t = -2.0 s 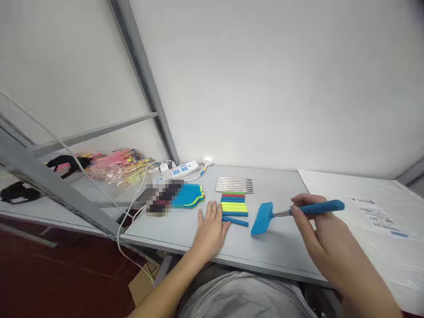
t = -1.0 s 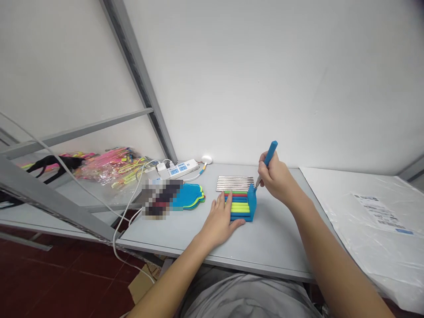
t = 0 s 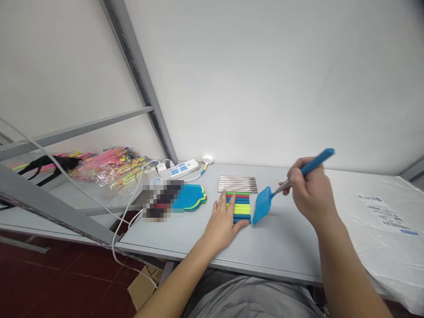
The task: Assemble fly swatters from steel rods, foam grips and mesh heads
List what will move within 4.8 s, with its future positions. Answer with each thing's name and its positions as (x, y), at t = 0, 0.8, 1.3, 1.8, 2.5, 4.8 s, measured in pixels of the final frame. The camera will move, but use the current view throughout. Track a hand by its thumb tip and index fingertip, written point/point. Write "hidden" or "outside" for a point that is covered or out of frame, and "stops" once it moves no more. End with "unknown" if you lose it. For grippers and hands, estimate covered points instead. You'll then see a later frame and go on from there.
blue mesh swatter head: (262, 205) (223, 231) (213, 233) (204, 235) (185, 215) (195, 200)
steel rod: (284, 186) (280, 230) (259, 230) (234, 223) (209, 201) hidden
blue foam grip: (316, 162) (327, 231) (278, 228) (282, 226) hidden hidden
left hand: (247, 221)/(235, 194) (216, 226)/(219, 213) (204, 237)/(206, 229) (181, 231)/(183, 239) (170, 216)/(169, 210) (196, 213)/(193, 198)
right hand: (291, 170)/(292, 173) (296, 228)/(298, 228) (275, 233)/(271, 228) (240, 232)/(233, 237) (202, 200)/(196, 206) unknown

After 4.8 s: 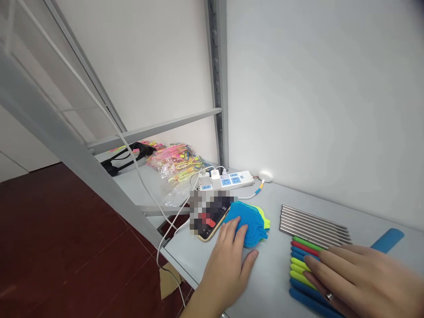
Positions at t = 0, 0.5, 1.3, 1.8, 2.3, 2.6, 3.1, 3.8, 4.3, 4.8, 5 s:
steel rod: hidden hidden hidden hidden hidden outside outside outside (331, 280) (315, 203) (308, 206)
left hand: (253, 252)/(250, 226) (270, 260)/(268, 232) unknown

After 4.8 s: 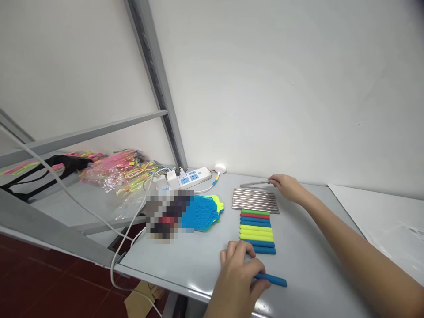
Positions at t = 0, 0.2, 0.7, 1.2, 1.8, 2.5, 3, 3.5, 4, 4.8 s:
steel rod: (258, 184) (255, 187) (249, 189) stops
blue foam grip: (269, 279) (267, 268) (268, 265) (269, 255) (269, 253) (263, 250) stops
left hand: (266, 287)/(265, 279) (264, 274)/(264, 264) (269, 272)/(269, 244) (270, 260)/(270, 237) (269, 252)/(266, 228) (254, 253)/(250, 229) (254, 255)/(246, 226) (251, 254)/(251, 230) (251, 253)/(254, 238) (250, 254)/(255, 249)
right hand: (271, 179)/(268, 184) (266, 185)/(263, 188) (253, 186)/(252, 187) (240, 190)/(241, 185) (245, 203)/(243, 187) (299, 273)/(304, 239) (296, 276)/(296, 242) (298, 279)/(294, 244) unknown

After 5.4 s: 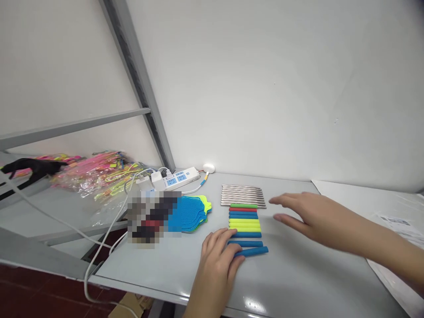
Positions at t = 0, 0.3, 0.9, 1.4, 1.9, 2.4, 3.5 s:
steel rod: (241, 186) (241, 186) (240, 181) (269, 224) (263, 229) (260, 224) (253, 234)
blue foam grip: (250, 253) (252, 255) (244, 243) (219, 236) (223, 239) (223, 237) (220, 252)
left hand: (238, 255)/(242, 253) (238, 258)/(242, 256) (226, 245)/(233, 245) (205, 237)/(211, 233) (207, 240)/(216, 239) (207, 239)/(215, 237) (208, 242)/(217, 252)
right hand: (278, 216)/(271, 206) (243, 184)/(243, 189) (239, 179)/(241, 182) (275, 227)/(274, 228) (272, 231)/(263, 228) (269, 225)/(262, 224) (261, 229)/(260, 232)

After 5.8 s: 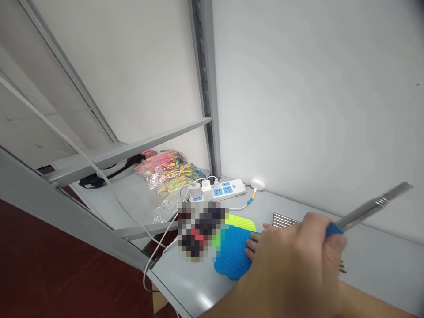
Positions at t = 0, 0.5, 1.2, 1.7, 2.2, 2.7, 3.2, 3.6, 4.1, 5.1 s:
blue mesh swatter head: hidden (281, 234) (417, 249) (413, 270) (418, 270) (420, 272) outside outside outside (381, 248)
steel rod: (364, 211) outside (375, 298) (365, 299) (373, 308) (373, 310) (371, 314) (377, 317) (377, 309) outside
blue foam grip: (333, 231) (404, 240) outside (351, 316) outside outside hidden hidden hidden outside
left hand: (338, 240)/(337, 230) outside outside outside/(360, 313) outside outside outside outside outside (318, 298)/(322, 286)

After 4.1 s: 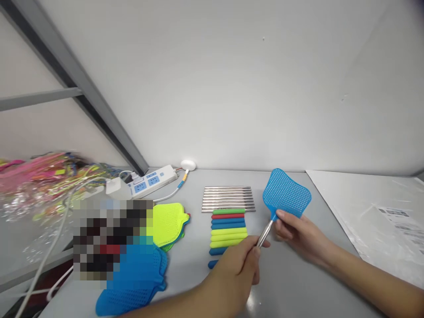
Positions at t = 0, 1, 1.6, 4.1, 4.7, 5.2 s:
blue mesh swatter head: (286, 194) (266, 190) stops
steel rod: (264, 236) (297, 234) (294, 233) (290, 227) (291, 230) (292, 231)
blue foam grip: hidden (324, 272) (319, 269) (310, 256) (305, 248) (305, 247)
blue mesh swatter head: (132, 279) (132, 279) (156, 274) (163, 249) stops
left hand: (260, 245)/(268, 247) (198, 267)/(214, 248) (174, 295)/(171, 246) unknown
right hand: (278, 210)/(287, 234) (280, 208)/(288, 228) (279, 207)/(287, 227) (277, 204)/(284, 223) stops

